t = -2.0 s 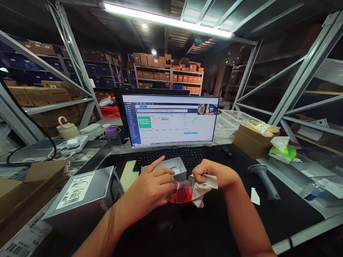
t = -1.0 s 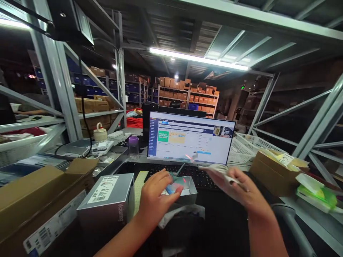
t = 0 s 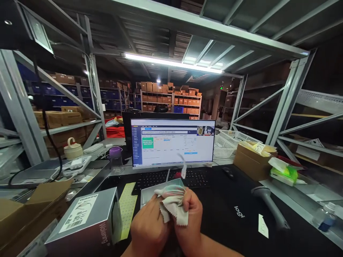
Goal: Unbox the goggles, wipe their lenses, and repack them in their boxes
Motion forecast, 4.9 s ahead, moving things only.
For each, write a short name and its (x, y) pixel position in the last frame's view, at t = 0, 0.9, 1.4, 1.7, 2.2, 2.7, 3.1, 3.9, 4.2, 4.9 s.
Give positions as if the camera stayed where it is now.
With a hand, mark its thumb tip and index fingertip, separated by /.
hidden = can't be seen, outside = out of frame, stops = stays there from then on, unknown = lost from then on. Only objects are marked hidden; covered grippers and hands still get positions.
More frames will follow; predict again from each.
red mirrored goggles: (173, 189) (178, 195) (178, 196) (171, 192) (178, 190) (183, 219) (185, 226) (184, 182) (166, 195) (175, 194)
light cleaning cloth: (174, 206) (184, 185) (183, 187) (172, 206) (204, 190) (204, 212) (205, 224) (200, 190) (178, 209) (178, 210)
left hand: (169, 207)/(169, 204) (180, 206)/(177, 204) (177, 208)/(175, 204) (167, 201)/(167, 201) (168, 198)/(173, 194) (174, 216)/(179, 214) (179, 216)/(179, 219) (177, 208)/(166, 171) (159, 183)/(164, 179) (175, 209)/(172, 178)
right hand: (165, 203)/(185, 209) (191, 174)/(198, 188) (185, 184)/(200, 194) (167, 205)/(185, 216) (202, 188)/(220, 186) (199, 211)/(211, 213) (199, 223)/(213, 215) (196, 196)/(213, 193) (182, 207)/(190, 214) (169, 209)/(194, 212)

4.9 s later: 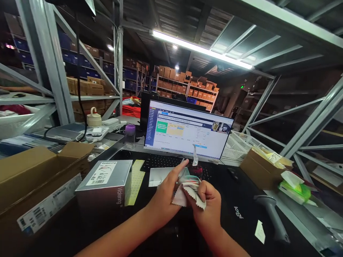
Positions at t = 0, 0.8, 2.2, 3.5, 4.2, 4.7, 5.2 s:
red mirrored goggles: (189, 180) (184, 187) (186, 198) (189, 179) (176, 165) (182, 177) (196, 178)
light cleaning cloth: (190, 195) (190, 183) (187, 202) (193, 172) (236, 198) stops
left hand: (186, 193)/(188, 164) (174, 188)/(190, 165) (184, 185)/(194, 181) (185, 184)/(187, 185) (169, 160)/(166, 160) (177, 166)/(183, 175) (180, 167)/(180, 173)
right hand: (184, 191)/(205, 201) (200, 174)/(214, 182) (195, 200)/(202, 200) (200, 174)/(209, 183) (202, 184)/(196, 166) (191, 179)/(191, 185) (211, 172)/(200, 171)

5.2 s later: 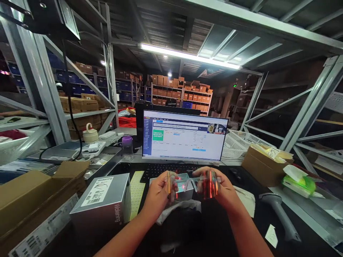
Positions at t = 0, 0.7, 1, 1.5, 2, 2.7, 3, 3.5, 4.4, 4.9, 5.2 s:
red mirrored goggles: (193, 186) (210, 163) (221, 183) (224, 189) (226, 185) outside (227, 250) outside outside (182, 253) (182, 256)
gray drawstring pouch: (178, 208) (178, 208) (178, 208) (190, 207) (189, 232) (182, 217) (180, 221) (174, 226) (163, 233) (155, 238) (153, 242)
left hand: (177, 176)/(177, 181) (191, 195)/(187, 184) (185, 206)/(182, 204) (181, 207)/(179, 206) (166, 205)/(179, 205) (182, 228)/(184, 233) (182, 240)/(185, 250) outside outside outside outside
right hand: (207, 177)/(197, 177) (223, 170)/(224, 164) (237, 190)/(236, 185) (239, 194)/(237, 191) (246, 194)/(244, 192) outside outside outside outside (198, 246)/(187, 244) outside

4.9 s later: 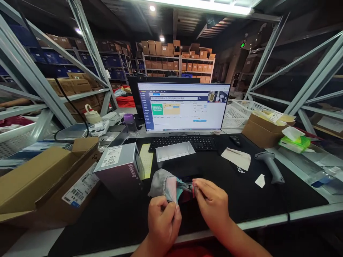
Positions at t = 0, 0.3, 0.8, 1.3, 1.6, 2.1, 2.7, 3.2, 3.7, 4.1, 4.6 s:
red mirrored goggles: (185, 191) (185, 193) (185, 182) hidden hidden hidden hidden hidden hidden hidden hidden
gray drawstring pouch: (163, 184) (162, 186) (164, 175) (178, 174) (177, 177) (182, 176) (189, 176) (201, 165) (203, 169) (203, 169) (209, 177)
left hand: (171, 206)/(175, 211) (169, 198)/(171, 206) (174, 194)/(176, 202) (187, 204)/(184, 202) (176, 197)/(176, 201) (171, 205)/(173, 214) (152, 201)/(154, 213) (175, 187)/(175, 198) (181, 215)/(180, 229) (209, 232)/(203, 235) (216, 234)/(208, 233)
right hand: (197, 186)/(188, 185) (191, 202)/(185, 202) (197, 183)/(190, 181) (199, 183)/(191, 184) (187, 192)/(184, 195) (187, 192)/(189, 193) (226, 175)/(223, 168) (245, 169)/(248, 165) (234, 152)/(241, 151) (229, 154)/(230, 153) (203, 171)/(207, 156)

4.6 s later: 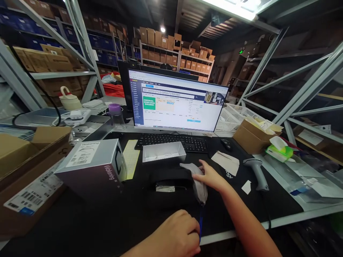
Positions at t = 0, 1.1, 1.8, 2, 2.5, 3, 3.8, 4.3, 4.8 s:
gray drawstring pouch: (198, 182) (197, 156) (161, 199) (160, 197) (166, 200) (162, 199) (178, 192) hidden hidden
black zippered goggle case: (169, 184) (169, 184) (169, 184) (169, 184) (169, 184) (169, 184) (185, 196) (175, 188) (182, 186)
left hand: (201, 248)/(193, 247) (160, 208)/(166, 197) (155, 214)/(156, 205) (154, 213)/(152, 198) (159, 232)/(159, 206) (152, 214)/(156, 202) (169, 208)/(177, 172) (163, 206)/(160, 174) (160, 193)/(162, 173)
right hand: (192, 175)/(198, 159) (192, 160)/(202, 140) (173, 202)/(158, 194) (171, 206)/(157, 184) (174, 201)/(167, 194) (176, 205)/(167, 194) (187, 222)/(190, 197) (182, 202)/(178, 172) (197, 194)/(191, 170)

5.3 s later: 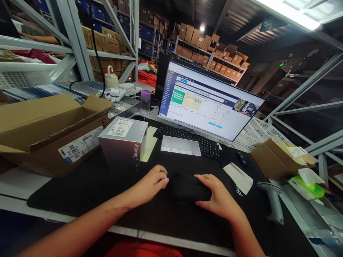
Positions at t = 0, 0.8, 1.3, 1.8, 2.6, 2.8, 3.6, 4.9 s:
black zippered goggle case: (190, 188) (186, 192) (198, 198) (204, 186) (241, 166) (255, 166) (197, 181) (180, 178)
open silver box tray: (181, 146) (181, 146) (181, 146) (181, 146) (181, 146) (180, 162) hidden (179, 180)
left hand: (169, 179)/(166, 190) (186, 197)/(191, 176) (180, 208)/(193, 175) (180, 199)/(198, 168) (171, 160)/(170, 155) (165, 172)/(169, 175) unknown
right hand: (200, 202)/(194, 176) (192, 188)/(184, 175) (228, 187)/(218, 188) (229, 163)/(219, 169) (258, 168)/(265, 158) (276, 172)/(279, 164) (212, 179)/(219, 169) (204, 175)/(202, 179)

